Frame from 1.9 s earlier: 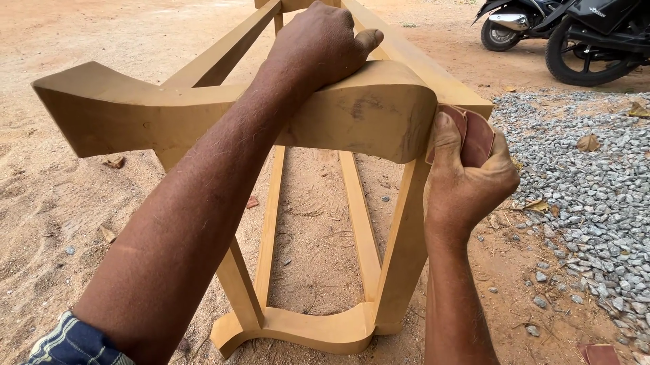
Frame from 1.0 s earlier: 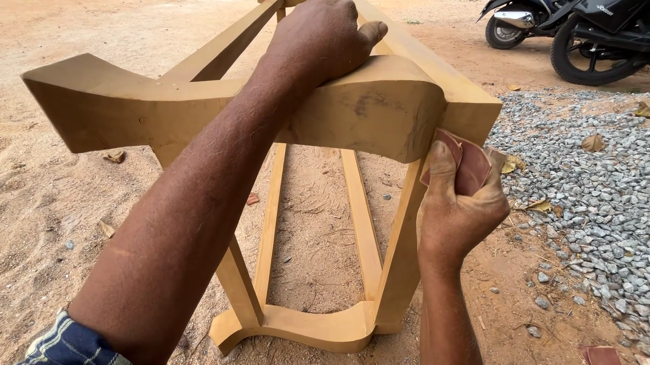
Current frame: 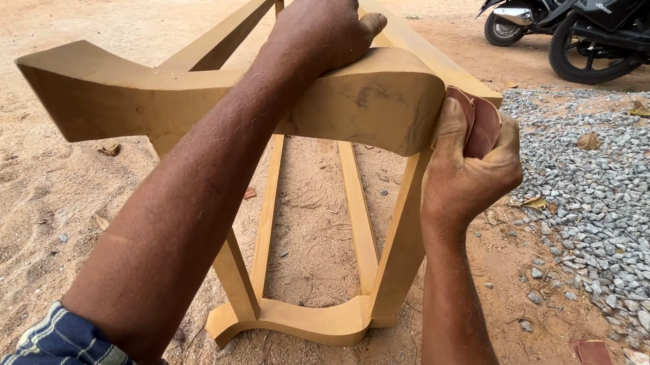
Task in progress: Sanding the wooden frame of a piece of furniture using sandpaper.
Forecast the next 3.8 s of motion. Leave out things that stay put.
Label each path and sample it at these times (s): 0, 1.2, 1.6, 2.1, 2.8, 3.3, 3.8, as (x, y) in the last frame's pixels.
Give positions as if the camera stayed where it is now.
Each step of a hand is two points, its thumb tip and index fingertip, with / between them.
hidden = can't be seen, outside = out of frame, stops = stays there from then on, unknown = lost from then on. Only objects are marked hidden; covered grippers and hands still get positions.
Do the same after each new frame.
folded reddish-brown sandpaper: (476, 122) (463, 159) (453, 166) (464, 149) (451, 171) (466, 130) (466, 142)
right hand: (453, 111)/(465, 114) (446, 130)/(454, 134) (439, 135)/(445, 137) (446, 127)/(452, 130) (439, 146)/(446, 147) (447, 117)/(454, 121) (448, 123)/(454, 125)

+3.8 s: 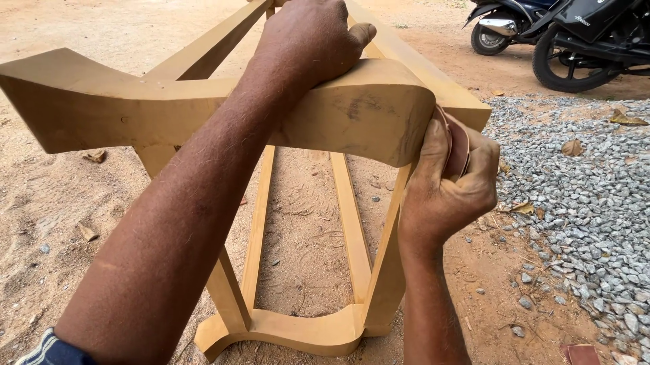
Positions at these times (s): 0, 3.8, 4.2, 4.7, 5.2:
folded reddish-brown sandpaper: (456, 145) outside (384, 345) outside outside
left hand: (366, 26)/(341, 17) outside/(364, 345) (350, 360)/(346, 325) outside/(334, 346) outside/(329, 349)
right hand: (438, 126)/(443, 129) outside/(379, 344) (405, 355)/(412, 331) outside outside

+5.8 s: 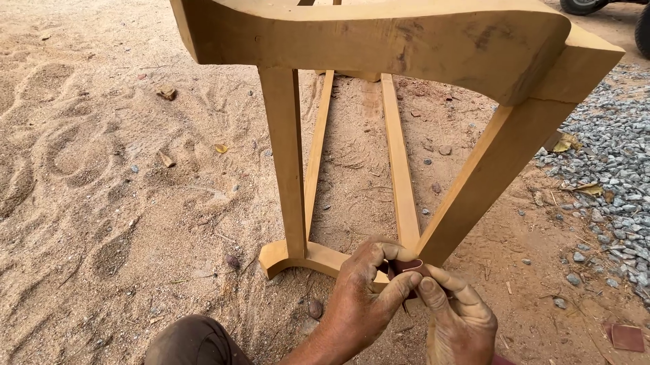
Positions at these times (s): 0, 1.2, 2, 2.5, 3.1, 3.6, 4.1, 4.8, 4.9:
folded reddish-brown sandpaper: (405, 272) (446, 310) (474, 277) (597, 140) (571, 89) (589, 51) (555, 96) (567, 79) (552, 102)
left hand: (418, 277)/(411, 265) (446, 268)/(431, 278) (466, 236)/(452, 246) outside outside outside outside outside outside
right hand: (427, 283)/(424, 270) (439, 303)/(442, 276) (446, 279)/(463, 252) (577, 137)/(589, 140) (549, 70)/(558, 79) (556, 48)/(567, 55) (539, 71)/(554, 73) (545, 67)/(555, 71) (540, 77)/(555, 76)

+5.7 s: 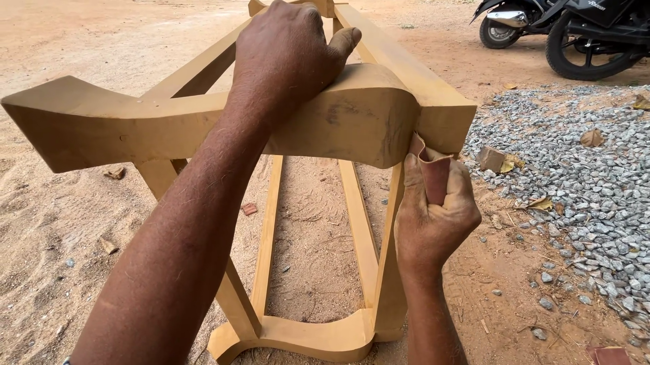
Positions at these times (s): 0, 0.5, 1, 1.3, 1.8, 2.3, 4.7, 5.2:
folded reddish-brown sandpaper: (433, 170) (443, 123) (435, 151) (445, 121) (424, 169) (429, 158) hidden hidden
left hand: (352, 36)/(310, 53) (352, 38)/(310, 51) (351, 33)/(318, 24) (353, 33)/(320, 23) (348, 34)/(321, 28) (345, 31)/(316, 26) (404, 191)/(424, 140) (391, 236)/(405, 199)
right hand: (415, 150)/(428, 149) (418, 123)/(428, 129) (411, 141)/(422, 141) (417, 121)/(428, 124) (406, 150)/(415, 150) (411, 131)/(423, 132) unknown

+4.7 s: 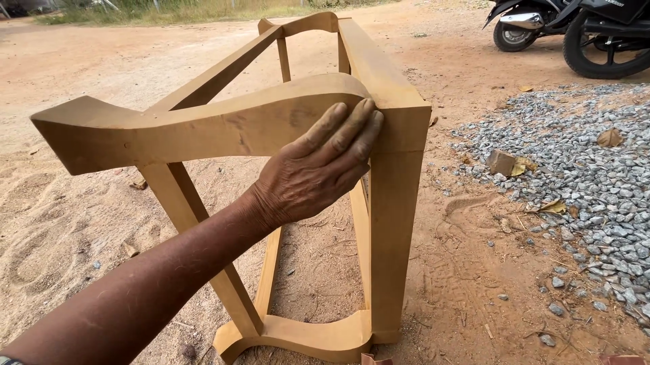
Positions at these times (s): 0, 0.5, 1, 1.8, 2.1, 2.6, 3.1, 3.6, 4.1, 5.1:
folded reddish-brown sandpaper: hidden hidden hidden (389, 151) (389, 150) (388, 155) (394, 123) (389, 139) (377, 165) (392, 100)
left hand: (367, 172)/(379, 124) (360, 215)/(372, 181) (358, 124)/(342, 58) (312, 48)/(285, 74) (312, 47)/(284, 69) (309, 47)/(282, 70) (308, 46)/(281, 69) (305, 46)/(280, 58) (304, 48)/(279, 40) (301, 47)/(278, 42)

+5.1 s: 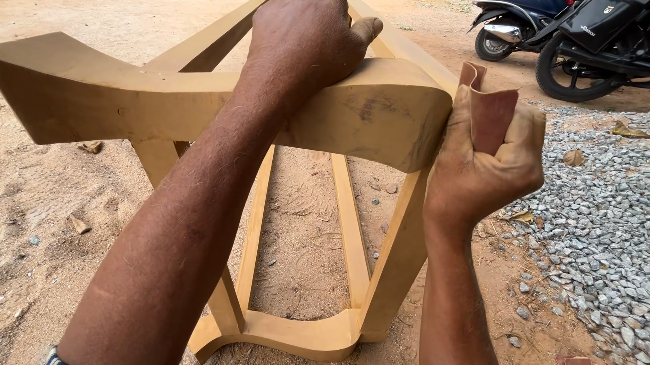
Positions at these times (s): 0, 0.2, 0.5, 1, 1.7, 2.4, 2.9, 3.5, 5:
folded reddish-brown sandpaper: (487, 112) (451, 191) (470, 162) (449, 197) (462, 180) (464, 242) (520, 227) (543, 176) (458, 148)
left hand: (374, 28)/(341, 16) (374, 29)/(341, 17) (375, 31)/(340, 17) (374, 29)/(344, 2) (375, 24)/(332, 31) (371, 22)/(326, 52) (374, 24)/(325, 56) (375, 27)/(329, 51) (380, 25)/(332, 52)
right hand: (460, 114)/(471, 131) (439, 157)/(449, 166) (446, 137)/(461, 151) (436, 171)/(453, 179) (442, 161)/(459, 168) (438, 234)/(448, 226) (506, 224)/(525, 211) (508, 164)/(538, 156) (438, 123)/(455, 133)

